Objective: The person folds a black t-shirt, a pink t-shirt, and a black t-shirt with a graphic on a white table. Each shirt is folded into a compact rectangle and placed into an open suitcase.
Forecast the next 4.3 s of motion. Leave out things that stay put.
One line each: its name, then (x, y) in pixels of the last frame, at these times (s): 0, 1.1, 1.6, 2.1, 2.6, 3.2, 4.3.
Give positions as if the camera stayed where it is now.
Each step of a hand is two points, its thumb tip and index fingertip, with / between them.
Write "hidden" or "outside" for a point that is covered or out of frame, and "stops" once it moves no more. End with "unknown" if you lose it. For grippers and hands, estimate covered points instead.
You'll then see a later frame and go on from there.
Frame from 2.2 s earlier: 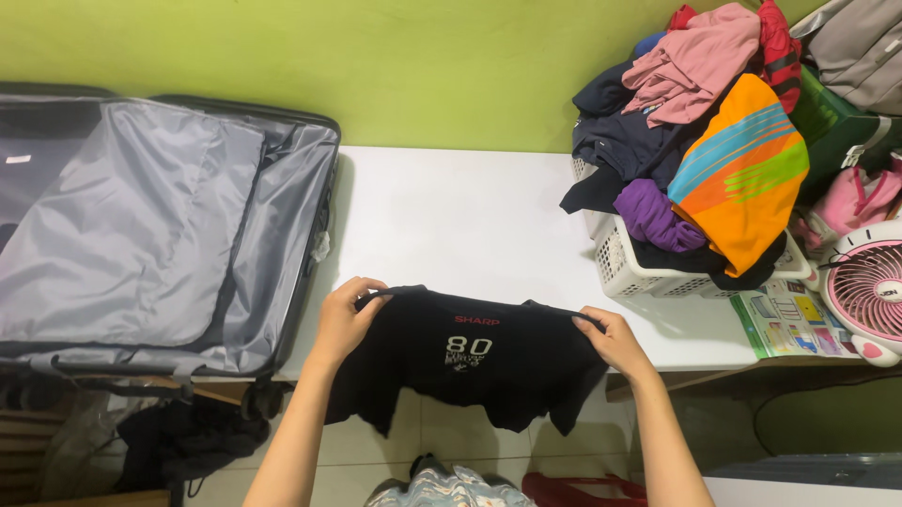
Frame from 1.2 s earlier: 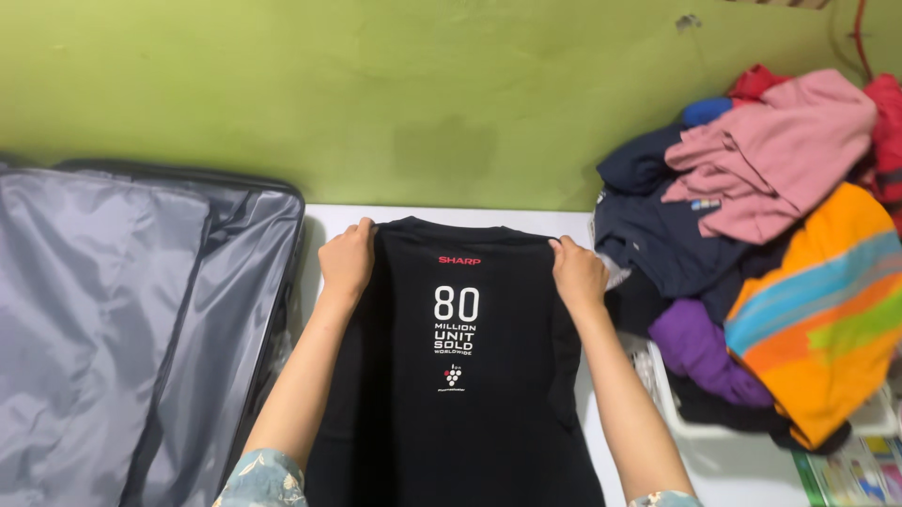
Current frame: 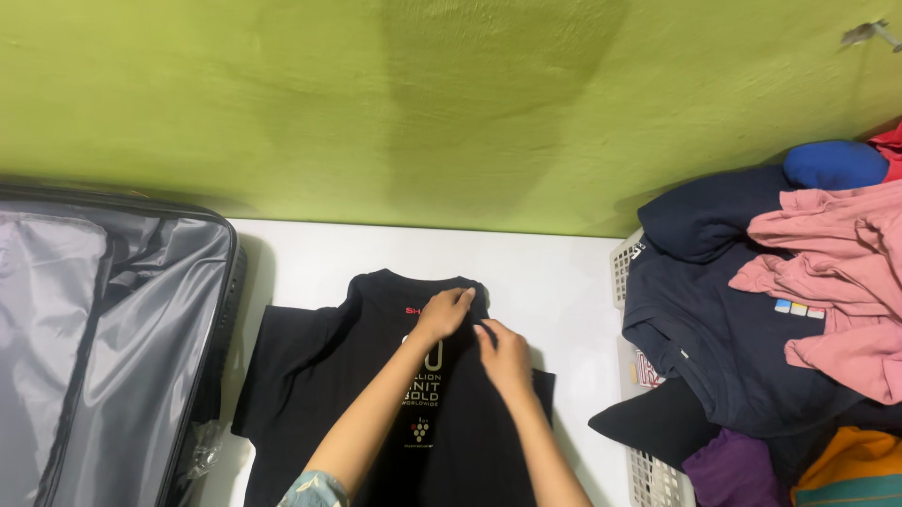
black t-shirt with white and red print: (419, 434) (399, 445) (399, 434) (397, 432) (395, 439) (397, 444) (386, 417)
left hand: (470, 293)/(468, 300) (432, 314)/(427, 303) (437, 308)/(428, 310) (424, 307)/(418, 296) (461, 474)/(470, 446) (446, 500)/(455, 493) outside
right hand: (478, 328)/(484, 322) (404, 401)/(409, 376) (492, 475)/(503, 463) (459, 485)/(466, 456) outside outside outside

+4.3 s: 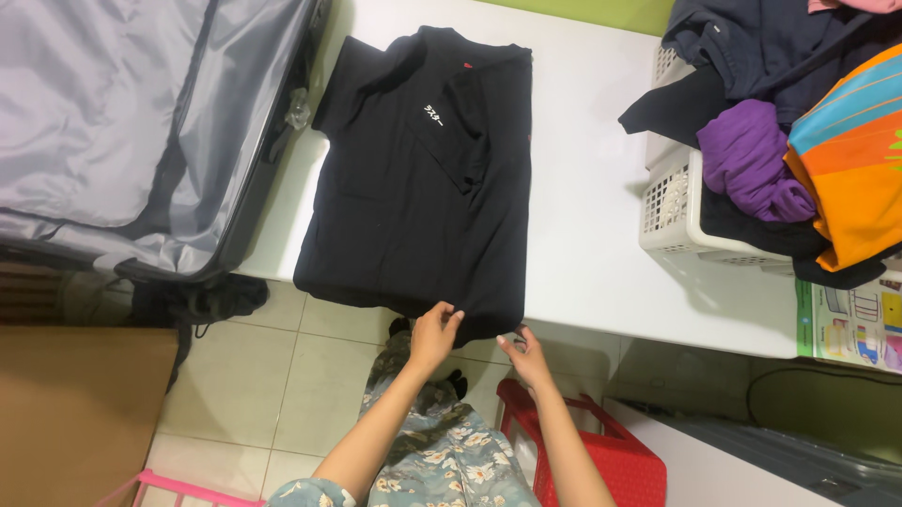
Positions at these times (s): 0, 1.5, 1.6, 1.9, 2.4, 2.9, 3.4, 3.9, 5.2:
black t-shirt with white and red print: (423, 183) (425, 198) (423, 200) (425, 210) (423, 208) (425, 203) (421, 207) (424, 202) (422, 211)
left hand: (461, 313)/(451, 310) (462, 190)/(444, 189) (457, 179)/(441, 173) (445, 145)/(431, 126) (420, 120)/(413, 122) (477, 150)/(474, 149) (507, 225)/(514, 200) (440, 200)/(446, 179) (357, 176)/(337, 160)
right hand: (501, 339)/(510, 329) (515, 214)/(517, 214) (516, 201)/(517, 200) (516, 137)/(515, 123) (513, 108)/(517, 99) (522, 111)/(513, 110) (515, 133)/(520, 102) (474, 234)/(483, 207) (436, 220)/(437, 196)

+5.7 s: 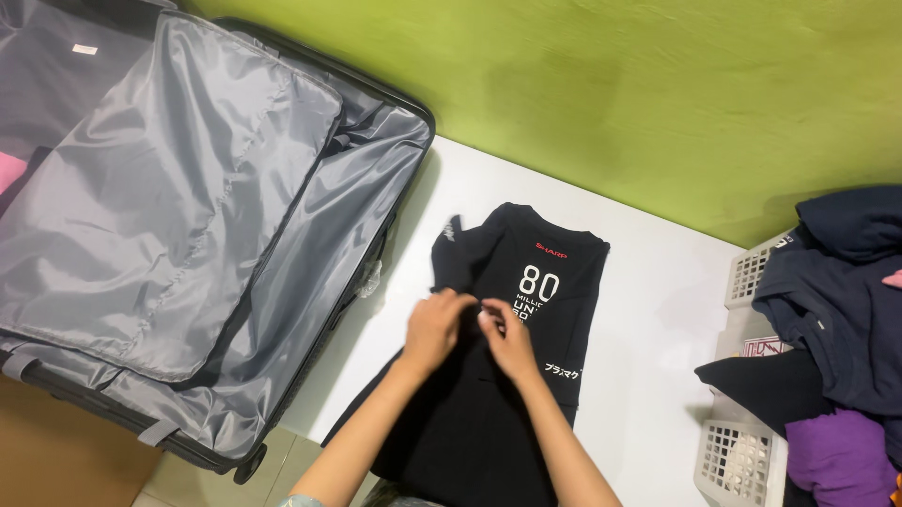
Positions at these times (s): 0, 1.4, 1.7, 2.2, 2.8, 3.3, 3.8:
black t-shirt with white and red print: (482, 359) (510, 362) stops
left hand: (457, 315)/(471, 301) (508, 233)/(505, 223) (509, 233)/(506, 212) (479, 288)/(456, 299) (474, 315)/(458, 322) (466, 318)/(453, 322) (452, 363)/(433, 362)
right hand: (482, 316)/(485, 302) (584, 306)/(577, 316) (537, 315)/(538, 332) (494, 365)/(514, 325) (534, 361)/(539, 350) (547, 369)/(546, 364) (530, 405)/(531, 383)

